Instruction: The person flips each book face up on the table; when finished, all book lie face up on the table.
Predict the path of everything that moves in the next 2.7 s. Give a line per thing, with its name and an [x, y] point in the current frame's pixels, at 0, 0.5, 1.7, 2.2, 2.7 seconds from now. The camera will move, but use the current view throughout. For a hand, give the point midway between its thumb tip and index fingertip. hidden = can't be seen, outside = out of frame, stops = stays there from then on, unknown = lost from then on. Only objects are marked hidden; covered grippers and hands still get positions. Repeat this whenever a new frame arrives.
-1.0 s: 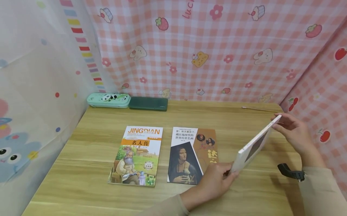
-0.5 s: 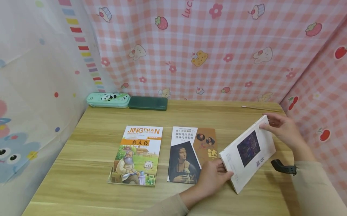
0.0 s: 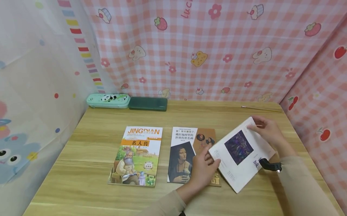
white book with a dark purple picture on the cover: [242, 154] [239, 158] [242, 160] [246, 159] [249, 158]
left hand: [214, 150] [212, 150] [217, 152] [224, 160] [228, 164]
right hand: [244, 121] [238, 126] [262, 142] [254, 135] [248, 135]

